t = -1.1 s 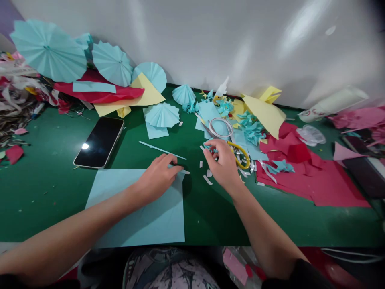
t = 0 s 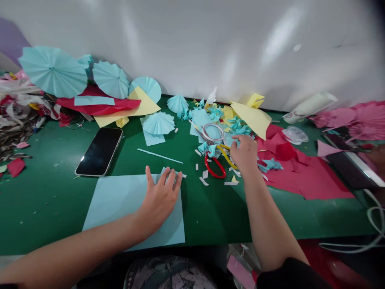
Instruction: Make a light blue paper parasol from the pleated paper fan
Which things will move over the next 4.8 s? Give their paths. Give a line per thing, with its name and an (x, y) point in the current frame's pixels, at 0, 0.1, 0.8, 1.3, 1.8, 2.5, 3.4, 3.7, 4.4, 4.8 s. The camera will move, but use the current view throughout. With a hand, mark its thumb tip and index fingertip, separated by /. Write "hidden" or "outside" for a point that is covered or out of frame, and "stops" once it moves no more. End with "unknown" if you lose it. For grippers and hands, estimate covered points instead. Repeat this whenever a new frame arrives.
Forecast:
small light blue paper rectangle: (176, 189) (177, 185) (177, 185) (177, 185) (177, 185) (177, 185) (168, 186) (166, 187) (167, 190) (166, 190)
metal craft knife: (203, 135) (203, 135) (215, 144) (231, 125) (217, 136) (195, 156) (190, 168) (188, 166) (190, 170) (191, 169)
left hand: (170, 187)/(183, 174) (171, 186)/(183, 174) (175, 183)/(184, 172) (170, 177)/(179, 168) (173, 174)/(177, 166) (173, 178)/(176, 169) (167, 174)/(171, 164) (162, 175)/(170, 166) (165, 178)/(178, 171) (160, 177)/(177, 171)
right hand: (234, 142)/(230, 138) (236, 143)/(231, 139) (222, 146)/(227, 150) (234, 134)/(232, 130) unknown

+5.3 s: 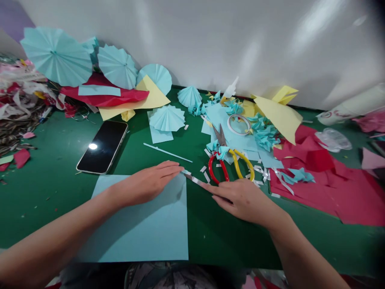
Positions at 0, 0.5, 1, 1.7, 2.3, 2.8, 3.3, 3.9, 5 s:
small light blue paper rectangle: (165, 199) (162, 199) (161, 201) (163, 199) (160, 200) (152, 196) (152, 194) (152, 192) (149, 194)
metal craft knife: (200, 183) (197, 183) (197, 183) (197, 182) (199, 182) (199, 186) (198, 188) (197, 185) (191, 171)
left hand: (166, 181)/(184, 177) (161, 182)/(182, 178) (160, 183)/(181, 180) (164, 181)/(179, 175) (155, 180)/(177, 174) (150, 174)/(177, 177) (153, 172)/(178, 177) (152, 170)/(176, 176) (157, 173)/(175, 178)
right hand: (214, 195)/(200, 184) (212, 195)/(198, 184) (212, 195)/(199, 185) (212, 194)/(199, 184) (214, 193)/(200, 183) (213, 196)/(199, 188) (212, 199)/(197, 189) (208, 196)/(194, 184) (195, 180)/(183, 167)

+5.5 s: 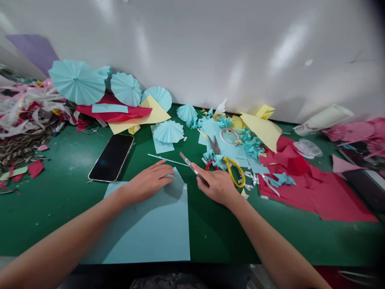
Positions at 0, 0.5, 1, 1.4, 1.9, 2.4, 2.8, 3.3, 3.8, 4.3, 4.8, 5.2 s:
small light blue paper rectangle: (159, 197) (163, 201) (166, 197) (166, 197) (166, 197) (166, 197) (166, 196) (181, 198) (202, 202) (214, 204) (213, 198) (208, 197)
metal craft knife: (194, 169) (199, 170) (209, 164) (215, 162) (215, 162) (213, 164) (204, 181) (209, 165) stops
short light blue paper strip: (180, 177) (187, 180) (193, 178) (194, 181) (198, 178) (191, 157) stops
left hand: (166, 181)/(172, 183) (168, 184)/(187, 178) (180, 174)/(190, 171) (186, 169)/(189, 174) (183, 170)/(188, 176) (181, 156)/(182, 161) (179, 178)/(183, 173) (192, 176)/(187, 177) (204, 174)/(201, 171) (207, 174)/(205, 177) (207, 179)/(205, 172) (207, 174)/(205, 176)
right hand: (200, 177)/(192, 164) (201, 178)/(198, 163) (210, 174)/(207, 161) (215, 172)/(214, 158) (216, 172)/(214, 160) (214, 173)/(212, 159) (207, 182)/(198, 174) (201, 183)/(197, 177) (212, 177)/(206, 175) (214, 179)/(206, 176) (209, 178)/(207, 175) (209, 177)/(206, 174)

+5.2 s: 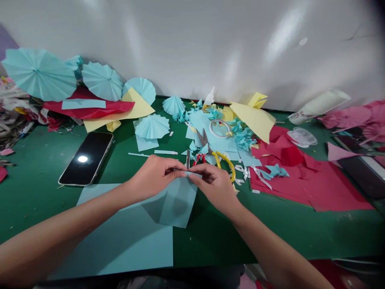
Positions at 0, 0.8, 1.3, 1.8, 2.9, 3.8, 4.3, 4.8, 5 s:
small light blue paper rectangle: (179, 200) (177, 204) (177, 203) (177, 205) (175, 197) (183, 194) (173, 206) (166, 200) (167, 206)
left hand: (186, 171)/(187, 173) (186, 172)/(185, 179) (186, 177)/(186, 178) (187, 176)/(186, 181) (184, 170)/(180, 177) (175, 153)/(173, 158) (186, 176)/(183, 183) (180, 168)/(175, 176) (184, 174)/(180, 181)
right hand: (189, 175)/(188, 171) (188, 177)/(186, 175) (188, 177)/(186, 176) (188, 177)/(187, 178) (194, 172)/(195, 178) (197, 171)/(198, 178) (189, 181)/(191, 187) (196, 170)/(197, 176) (190, 177)/(191, 183)

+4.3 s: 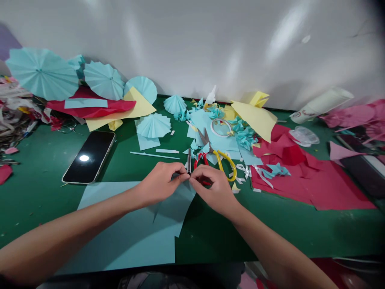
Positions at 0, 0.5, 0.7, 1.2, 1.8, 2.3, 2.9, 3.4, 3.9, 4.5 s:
small light blue paper rectangle: (175, 204) (169, 197) (170, 203) (171, 197) (154, 197) (152, 205) stops
metal craft knife: (189, 162) (189, 162) (189, 162) (189, 162) (191, 167) (189, 177) (194, 169) (193, 169) (192, 173) (230, 158)
left hand: (188, 175)/(185, 182) (182, 166)/(177, 174) (186, 172)/(182, 179) (181, 166)/(181, 165) (165, 173)/(167, 172) (166, 175)/(169, 180) (171, 176)/(171, 178) stops
right hand: (191, 179)/(193, 185) (198, 169)/(199, 174) (192, 176)/(193, 181) (191, 174)/(193, 181) (188, 185)/(188, 182) (199, 187)/(194, 172) (196, 177)/(196, 177) (199, 177)/(200, 176) (201, 184)/(197, 182) (224, 149)/(228, 147)

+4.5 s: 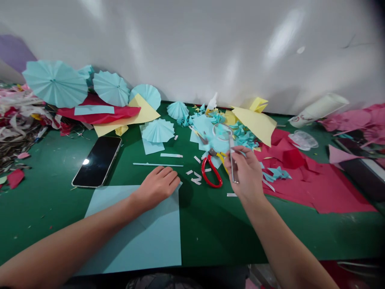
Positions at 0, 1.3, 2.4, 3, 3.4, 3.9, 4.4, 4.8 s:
small light blue paper rectangle: (158, 210) (155, 201) (152, 200) (150, 205) (151, 207) (162, 202) stops
metal craft knife: (233, 163) (200, 175) (189, 190) (181, 193) stops
left hand: (176, 180)/(176, 180) (169, 175)/(173, 175) (167, 178)/(170, 179) (166, 183)/(171, 183) (165, 184)/(172, 181) (163, 191)/(170, 183) stops
right hand: (227, 154)/(231, 152) (202, 179)/(199, 181) (197, 194)/(189, 188) (193, 204)/(181, 195) (193, 204)/(180, 193) stops

